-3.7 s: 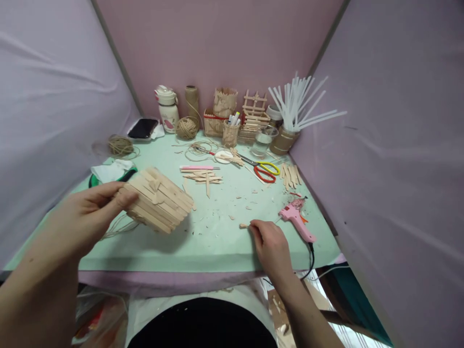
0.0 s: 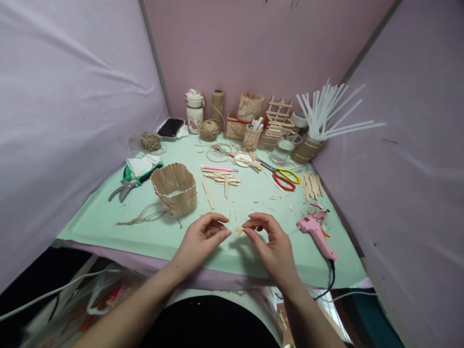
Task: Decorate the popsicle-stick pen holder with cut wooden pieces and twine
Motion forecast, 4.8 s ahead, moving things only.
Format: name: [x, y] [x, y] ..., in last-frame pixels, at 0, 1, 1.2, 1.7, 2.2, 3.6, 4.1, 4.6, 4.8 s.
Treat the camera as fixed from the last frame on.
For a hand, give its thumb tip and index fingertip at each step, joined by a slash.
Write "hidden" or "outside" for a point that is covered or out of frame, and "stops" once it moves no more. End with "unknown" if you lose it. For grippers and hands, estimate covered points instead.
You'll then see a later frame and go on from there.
pink hot glue gun: [316, 233] [315, 231] [314, 231] [314, 229] [322, 229] [269, 254] stops
small triangular wooden piece: [239, 231] [225, 225] [223, 225] [222, 224] [222, 224] [226, 229] stops
left hand: [232, 231]/[230, 223] [225, 225]/[224, 221] [224, 225]/[223, 222] [224, 224]/[223, 221] [221, 224]/[221, 222] [221, 227]/[224, 221] stops
right hand: [247, 227]/[249, 218] [310, 238]/[325, 237] [310, 238]/[321, 240] [312, 233]/[327, 231] [316, 231]/[317, 231] [266, 272]/[258, 256] unknown

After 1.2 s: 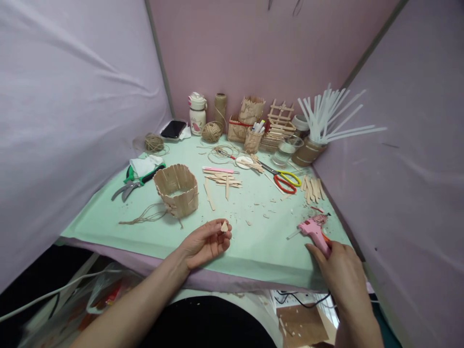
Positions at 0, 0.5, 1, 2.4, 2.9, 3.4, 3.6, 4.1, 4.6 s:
pink hot glue gun: [315, 234] [315, 232] [322, 232] [268, 256] [267, 256] [266, 257] [265, 257] [268, 260] [314, 242]
right hand: [311, 241]/[322, 243] [313, 236]/[328, 234] [317, 234]/[318, 234] [266, 273]/[258, 258] unknown

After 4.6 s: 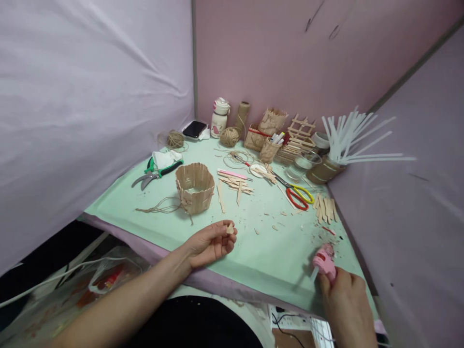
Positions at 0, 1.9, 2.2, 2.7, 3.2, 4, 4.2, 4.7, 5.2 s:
popsicle-stick pen holder: [195, 188] [195, 188] [195, 188] [195, 188] [195, 188] [192, 187] [200, 194] [199, 197] [199, 198]
pink hot glue gun: [325, 263] [273, 266] [275, 271] [317, 259] [314, 263] stops
small triangular wooden piece: [230, 229] [234, 231] [235, 232] [232, 235] [190, 213] [175, 197] [187, 179] hidden hidden
left hand: [230, 229]/[231, 225] [233, 230]/[232, 227] [234, 232]/[234, 228] [232, 235]/[230, 230] [188, 216]/[186, 206] [174, 199]/[171, 192] [184, 185]/[187, 172] [193, 180]/[203, 171] [191, 179]/[201, 172]
right hand: [320, 267]/[326, 269] [270, 285]/[260, 266] [269, 294]/[260, 266] [315, 265]/[330, 267] [222, 205]/[220, 176] [197, 180]/[198, 154] [194, 171]/[193, 169] [193, 175]/[194, 177] [193, 173]/[195, 177]

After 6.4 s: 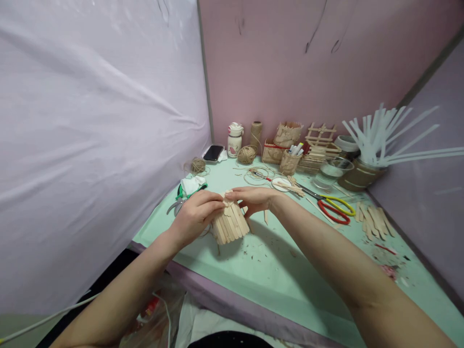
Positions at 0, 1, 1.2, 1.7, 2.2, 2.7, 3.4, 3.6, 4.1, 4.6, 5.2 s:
popsicle-stick pen holder: [229, 220] [223, 203] [224, 202] [227, 203] [228, 203] [229, 203] [228, 203] [229, 203] [228, 202] [227, 198] [222, 192]
left hand: [221, 207]/[227, 207] [231, 216]/[209, 186] [233, 212]/[209, 187] [237, 211]/[211, 189] [238, 212]/[212, 190] [239, 213]/[212, 190] [238, 212]/[211, 190] [237, 211]/[211, 189] [237, 210]/[212, 190] [235, 209]/[210, 185] [227, 212]/[206, 176]
right hand: [223, 194]/[223, 201] [230, 189]/[235, 168] [233, 189]/[242, 167] [233, 191]/[240, 171] [233, 192]/[240, 172] [233, 189]/[240, 173] [232, 192]/[239, 173] [236, 188]/[240, 173] [231, 192]/[241, 173] [239, 186]/[247, 169] [353, 225]/[341, 187]

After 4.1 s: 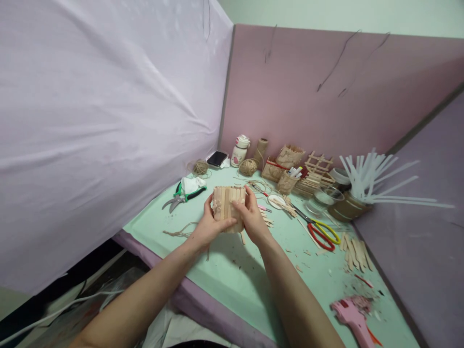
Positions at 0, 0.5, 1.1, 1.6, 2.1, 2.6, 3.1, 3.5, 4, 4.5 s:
popsicle-stick pen holder: [228, 208] [227, 204] [222, 197] stops
tiny cut wooden sliver: hidden hidden hidden hidden hidden hidden hidden [300, 254] [303, 262] [306, 260]
left hand: [237, 217]/[214, 193] [235, 215]/[213, 189] [225, 217]/[210, 179] [218, 220]/[205, 183] [265, 255]/[266, 262] [286, 242]/[288, 239] [290, 246]/[291, 250] [297, 251]/[297, 256] [301, 262]/[303, 265] [310, 260]/[304, 259]
right hand: [235, 198]/[245, 183] [243, 194]/[251, 181] [345, 248]/[337, 213] [421, 308]/[414, 258] [357, 274]/[349, 273] [367, 266]/[380, 282] [392, 325]/[386, 329] [324, 275]/[321, 271] [311, 264]/[314, 255] [313, 259]/[320, 257]

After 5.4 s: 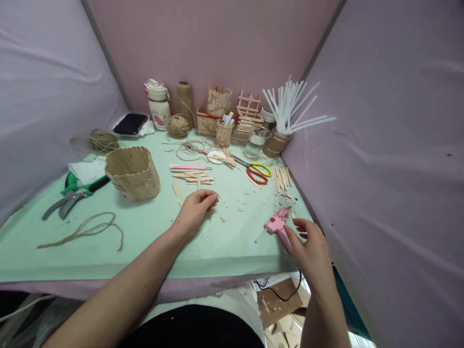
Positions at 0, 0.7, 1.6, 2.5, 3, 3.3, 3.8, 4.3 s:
pink hot glue gun: [278, 229] [287, 222] [287, 222] [238, 232] stops
tiny cut wooden sliver: [218, 198] [247, 189] [216, 201] stops
left hand: [220, 194]/[217, 198] [245, 189]/[248, 191] [218, 198]/[215, 198] [218, 205]/[214, 203] stops
right hand: [285, 225]/[291, 221] [285, 228]/[289, 223] [283, 228]/[285, 223] [250, 232]/[236, 236] [251, 233]/[235, 237] [249, 233]/[235, 239] [250, 233]/[236, 239] [248, 237]/[235, 241]

